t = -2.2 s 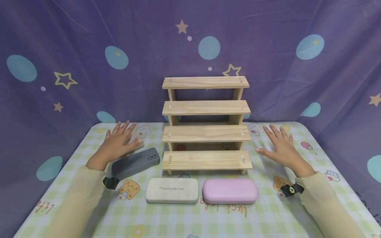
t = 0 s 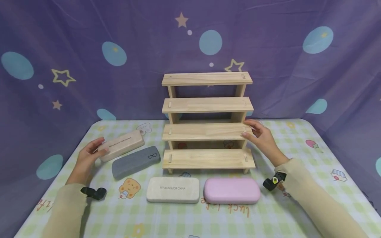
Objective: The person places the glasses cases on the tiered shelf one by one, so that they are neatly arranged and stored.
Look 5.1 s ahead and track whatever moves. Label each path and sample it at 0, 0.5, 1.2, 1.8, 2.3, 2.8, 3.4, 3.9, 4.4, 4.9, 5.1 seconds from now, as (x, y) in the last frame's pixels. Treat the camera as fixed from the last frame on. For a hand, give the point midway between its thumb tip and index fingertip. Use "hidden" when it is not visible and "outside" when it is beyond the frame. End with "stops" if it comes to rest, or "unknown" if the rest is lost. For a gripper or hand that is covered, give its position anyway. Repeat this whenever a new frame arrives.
beige glasses case: (121, 145) (121, 145) (122, 144) (122, 145) (121, 145) (120, 139) (126, 127) (128, 119) (135, 112) (153, 106) (160, 103)
left hand: (102, 143) (104, 146) (106, 149) (107, 150) (106, 150) (105, 143) (109, 132) (110, 125) (118, 116) (135, 110) (143, 106)

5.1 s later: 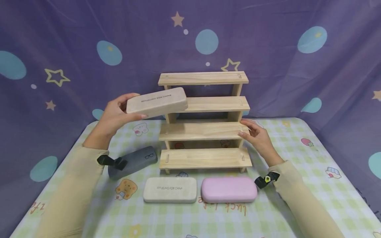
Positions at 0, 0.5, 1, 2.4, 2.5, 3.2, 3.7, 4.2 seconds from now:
beige glasses case: (157, 103) (175, 100) (183, 94) (199, 72) (199, 72) (203, 73) stops
left hand: (139, 106) (156, 103) (165, 94) (182, 72) (182, 71) (185, 71) (185, 70) (180, 65)

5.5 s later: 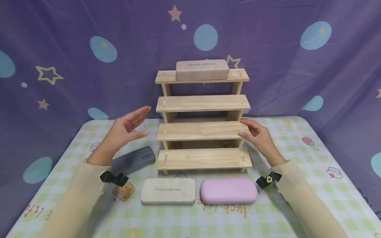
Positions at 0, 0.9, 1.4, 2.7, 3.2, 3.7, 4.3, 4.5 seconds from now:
grey-blue glasses case: (132, 163) (132, 163) (132, 163) (130, 162) (129, 160) (128, 158) (123, 153) (121, 152)
left hand: (144, 120) (120, 154) (113, 160) (117, 163) unknown

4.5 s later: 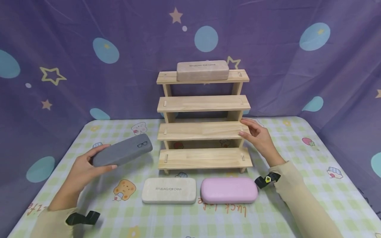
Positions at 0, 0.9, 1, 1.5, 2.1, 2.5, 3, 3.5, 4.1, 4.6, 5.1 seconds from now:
grey-blue glasses case: (123, 151) (127, 148) (127, 147) (134, 141) (145, 135) (156, 129) (172, 120) (181, 112) (193, 102) (202, 98) (204, 97)
left hand: (108, 154) (112, 150) (111, 149) (118, 143) (130, 136) (142, 129) (157, 120) (165, 112) (179, 101) (188, 97) (190, 96)

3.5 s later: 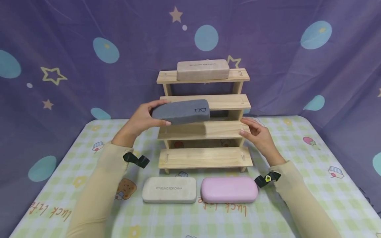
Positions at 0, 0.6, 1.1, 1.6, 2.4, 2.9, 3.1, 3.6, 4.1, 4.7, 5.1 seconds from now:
grey-blue glasses case: (181, 112) (193, 102) (203, 98) stops
left hand: (166, 112) (179, 100) (189, 96) (190, 95) (192, 95) (181, 96) (174, 100) (161, 138) (159, 174) (156, 183) (157, 188)

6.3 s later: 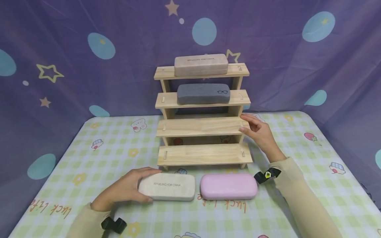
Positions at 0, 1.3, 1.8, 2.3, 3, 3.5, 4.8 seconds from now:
off-white glasses case: (167, 186) (165, 174) (173, 166) (182, 151) (196, 135) (201, 130) (205, 124)
left hand: (154, 185) (149, 171) (156, 163) (166, 149) (179, 134) (184, 128) (190, 122)

